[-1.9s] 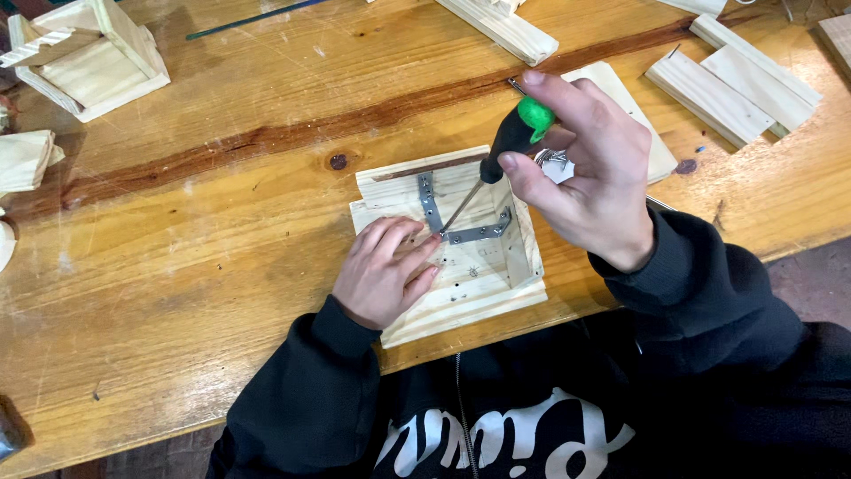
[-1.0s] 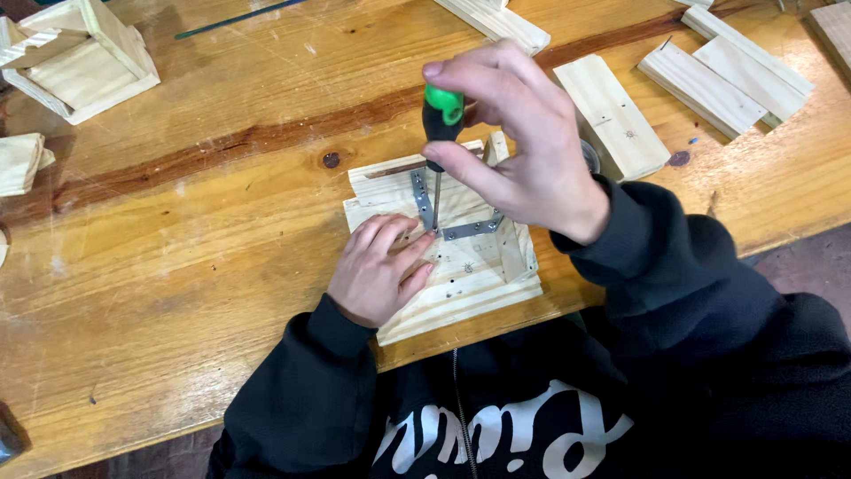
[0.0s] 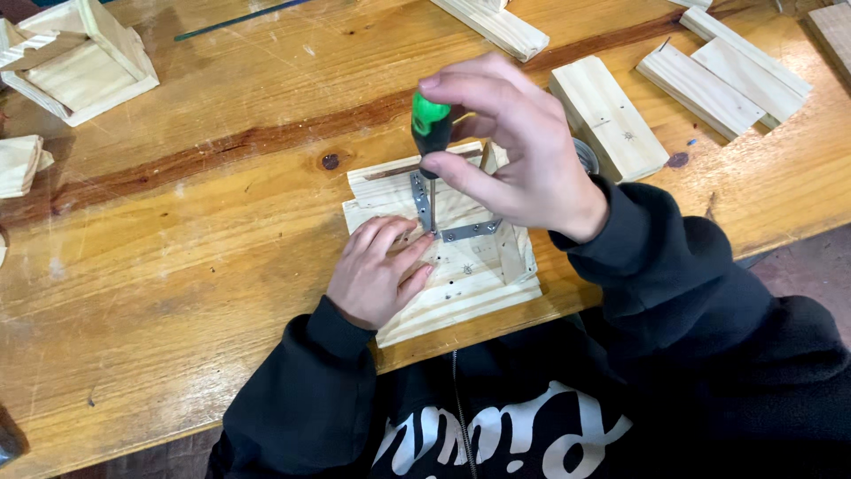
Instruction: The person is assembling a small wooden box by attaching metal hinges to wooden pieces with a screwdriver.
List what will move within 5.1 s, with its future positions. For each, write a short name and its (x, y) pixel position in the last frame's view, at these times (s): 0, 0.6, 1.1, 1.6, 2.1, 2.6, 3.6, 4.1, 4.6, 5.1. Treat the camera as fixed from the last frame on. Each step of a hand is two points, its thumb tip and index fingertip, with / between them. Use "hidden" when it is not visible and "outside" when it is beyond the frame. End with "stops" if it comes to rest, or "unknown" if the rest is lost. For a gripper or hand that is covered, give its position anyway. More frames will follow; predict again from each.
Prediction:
green and black screwdriver: (431, 146) (429, 158) (441, 152) (439, 158) (435, 152) (433, 145) (436, 144) (436, 141) (445, 132) (694, 114)
right hand: (432, 157)/(427, 91) (409, 182)/(427, 108) (429, 161)/(446, 104) (444, 159)/(437, 106) (435, 165)/(437, 110) (418, 156)/(433, 91) (418, 150)/(438, 93) (432, 146)/(437, 88) (429, 142)/(451, 64) (681, 141)/(759, 150)

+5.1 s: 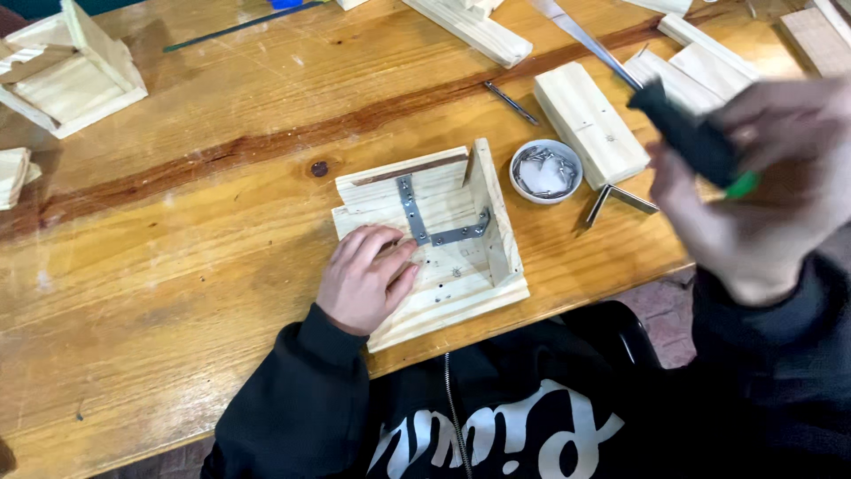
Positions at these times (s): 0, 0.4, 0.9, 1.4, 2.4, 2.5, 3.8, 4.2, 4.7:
green and black screwdriver: (665, 114) (551, 215) (565, 199) (593, 127) (455, 146) (453, 148) (426, 151) (448, 149) (587, 198)
left hand: (414, 263)/(413, 246) (417, 263)/(414, 245) (424, 264)/(417, 245) (424, 259)/(418, 243) (421, 261)/(419, 243) (421, 261)/(419, 242) (421, 261)/(419, 243) (430, 275)/(417, 243) (457, 339)/(426, 239)
right hand: (654, 140)/(727, 148) (555, 240)/(584, 249) (563, 213)/(600, 215) (624, 124)/(736, 82) (452, 142)/(475, 82) (450, 143)/(472, 84) (424, 158)/(414, 100) (470, 137)/(460, 89) (596, 223)/(630, 217)

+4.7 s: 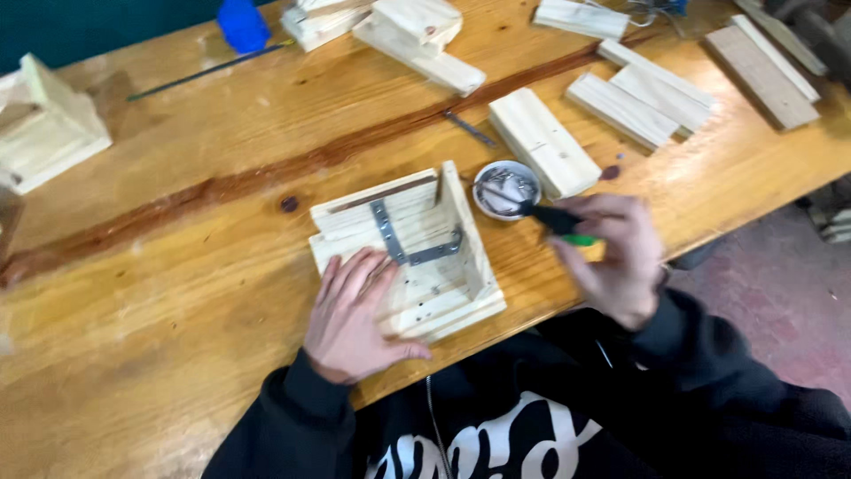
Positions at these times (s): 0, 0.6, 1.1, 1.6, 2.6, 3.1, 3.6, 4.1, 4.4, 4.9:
green and black screwdriver: (540, 214) (497, 257) (497, 257) (497, 257) (497, 257) (497, 257) (498, 255) (547, 182) (513, 151) (410, 161)
small metal screw: hidden hidden hidden (432, 207) (384, 239) hidden hidden hidden hidden (366, 247)
left hand: (435, 360)/(398, 264) (432, 345)/(396, 263) (432, 344)/(394, 263) (433, 338)/(388, 261) (428, 323)/(388, 255) (423, 318)/(387, 255) (424, 307)/(388, 245) (421, 300)/(384, 243) stops
right hand: (554, 236)/(583, 229) (507, 237)/(513, 225) (503, 204)/(509, 204) (440, 204)/(433, 202) (389, 236)/(396, 237) (409, 221)/(403, 218) (502, 276)/(507, 247) (562, 188)/(575, 169) (550, 134)/(591, 87) (438, 150)/(426, 97)

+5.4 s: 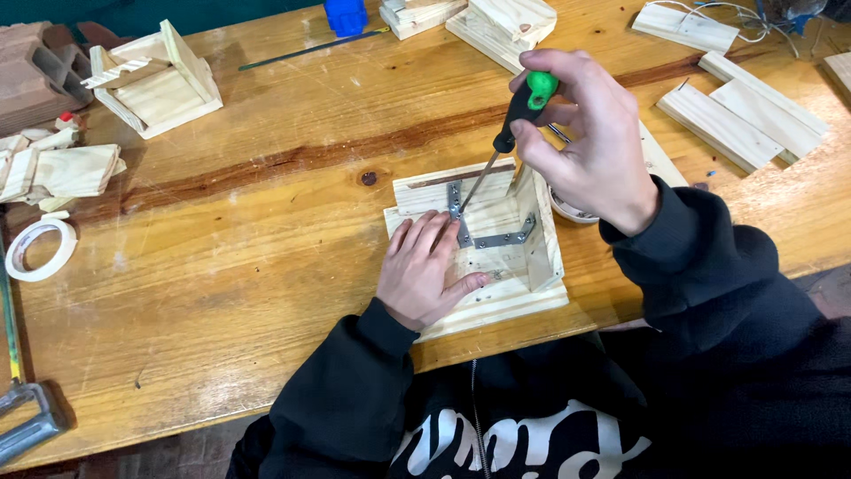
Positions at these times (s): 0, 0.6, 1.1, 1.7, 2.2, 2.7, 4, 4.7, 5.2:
green and black screwdriver: (511, 130) (505, 130) (494, 136) (490, 140) (505, 132) (495, 120) (484, 130) (483, 133) (483, 138)
right hand: (520, 118)/(526, 63) (508, 116)/(513, 62) (480, 136)/(511, 76) (491, 146)/(514, 89) (512, 129)/(542, 78) (504, 107)/(519, 53) (494, 115)/(499, 69) (473, 134)/(496, 80) (487, 137)/(499, 88)

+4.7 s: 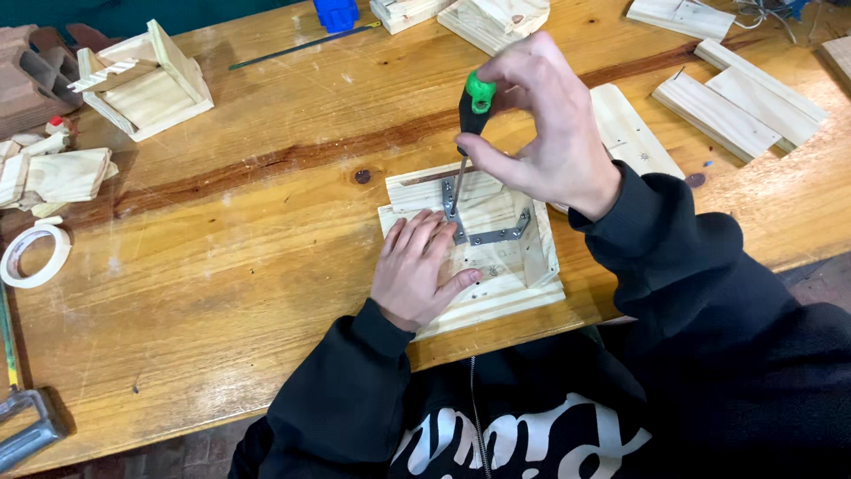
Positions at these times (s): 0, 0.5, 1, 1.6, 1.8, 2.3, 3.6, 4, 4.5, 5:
green and black screwdriver: (469, 129) (469, 134) (462, 134) (473, 130) (469, 128) (456, 125) (582, 226) (571, 231) (567, 214) (567, 214)
partial wooden box with metal brackets: (473, 241) (475, 241) (473, 240) (474, 239) (473, 238) (466, 229) (472, 227) (467, 216) (459, 203) (455, 187)
left hand: (479, 274)/(453, 225) (478, 274)/(454, 224) (478, 275)/(453, 226) (485, 322)/(461, 236) (483, 329)/(469, 251) (478, 312)/(462, 245) (479, 320)/(462, 248) (473, 304)/(447, 248) (472, 282)/(442, 235) (463, 262)/(437, 226)
right hand: (460, 130)/(482, 74) (475, 133)/(485, 83) (464, 132)/(472, 85) (473, 128)/(490, 73) (471, 128)/(483, 72) (457, 124)/(467, 71) (573, 243)/(608, 250) (563, 251)/(588, 248) (543, 259)/(546, 259) (538, 262)/(536, 243)

